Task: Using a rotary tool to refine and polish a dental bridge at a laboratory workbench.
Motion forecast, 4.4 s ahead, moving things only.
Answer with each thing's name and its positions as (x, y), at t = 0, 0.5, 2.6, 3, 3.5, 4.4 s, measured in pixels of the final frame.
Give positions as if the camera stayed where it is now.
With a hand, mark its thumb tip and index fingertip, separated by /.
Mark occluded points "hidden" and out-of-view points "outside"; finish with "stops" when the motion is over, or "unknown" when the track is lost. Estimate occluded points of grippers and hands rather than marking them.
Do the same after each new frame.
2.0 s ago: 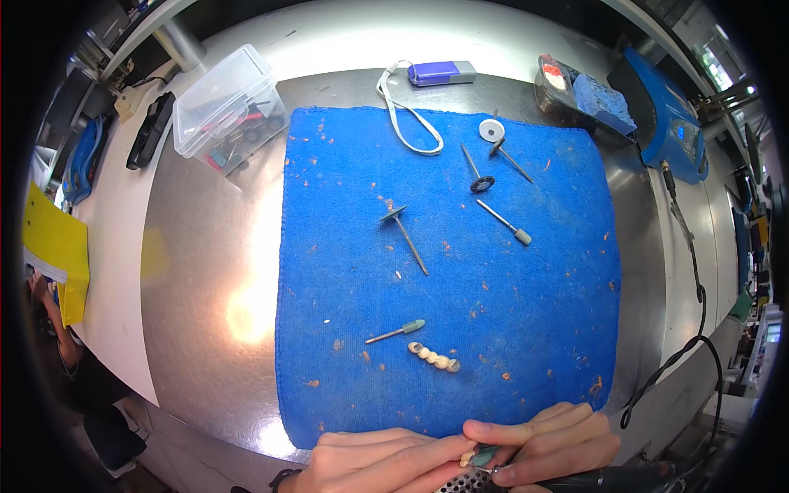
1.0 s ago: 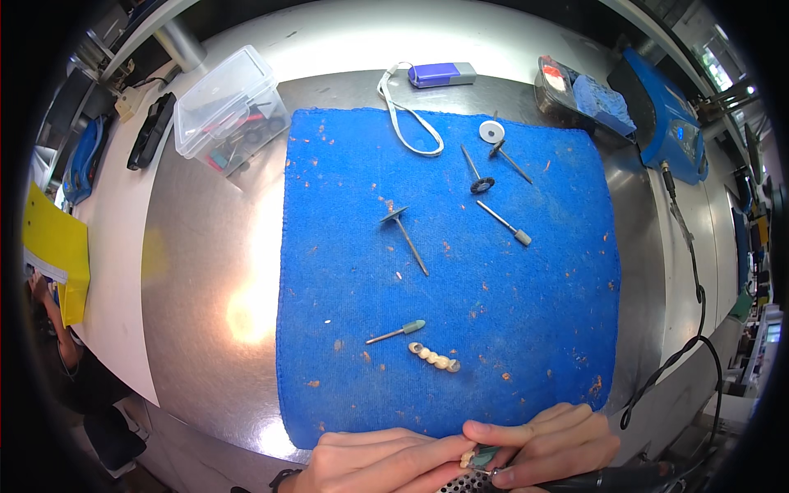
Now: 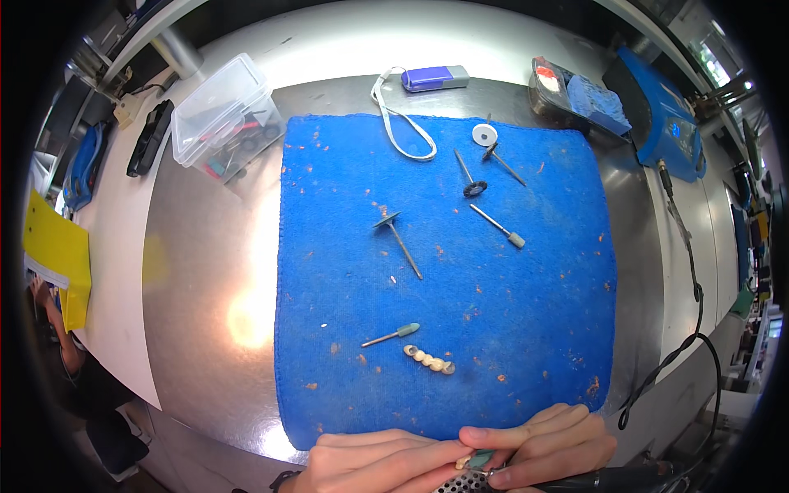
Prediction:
right hand: outside/(498, 483) outside/(497, 483) (515, 486)/(507, 467) stops

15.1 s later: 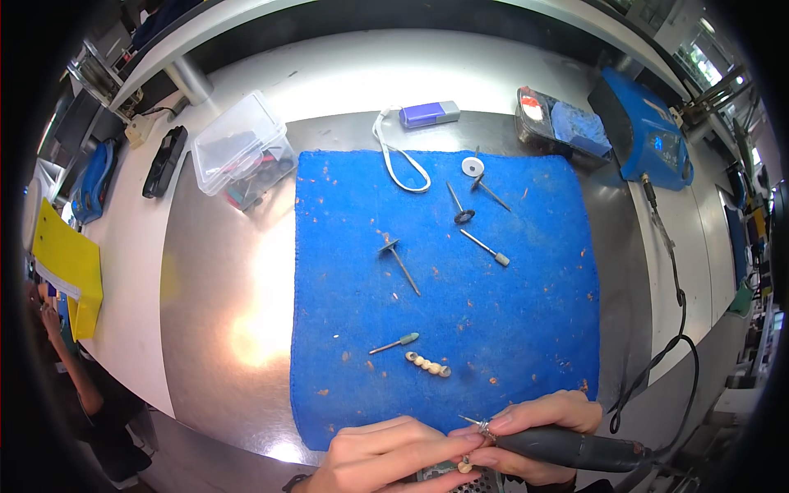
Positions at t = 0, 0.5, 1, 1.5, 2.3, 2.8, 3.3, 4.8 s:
dark gray rotary handpiece: (567, 447) (586, 451) (574, 466) (568, 467) (565, 462) (568, 468) stops
right hand: (468, 457)/(495, 419) (550, 441)/(523, 420) (507, 472)/(505, 449) (497, 480)/(494, 452) (495, 476)/(492, 453) (498, 479)/(485, 452) (493, 478)/(492, 451) (500, 477)/(498, 452)

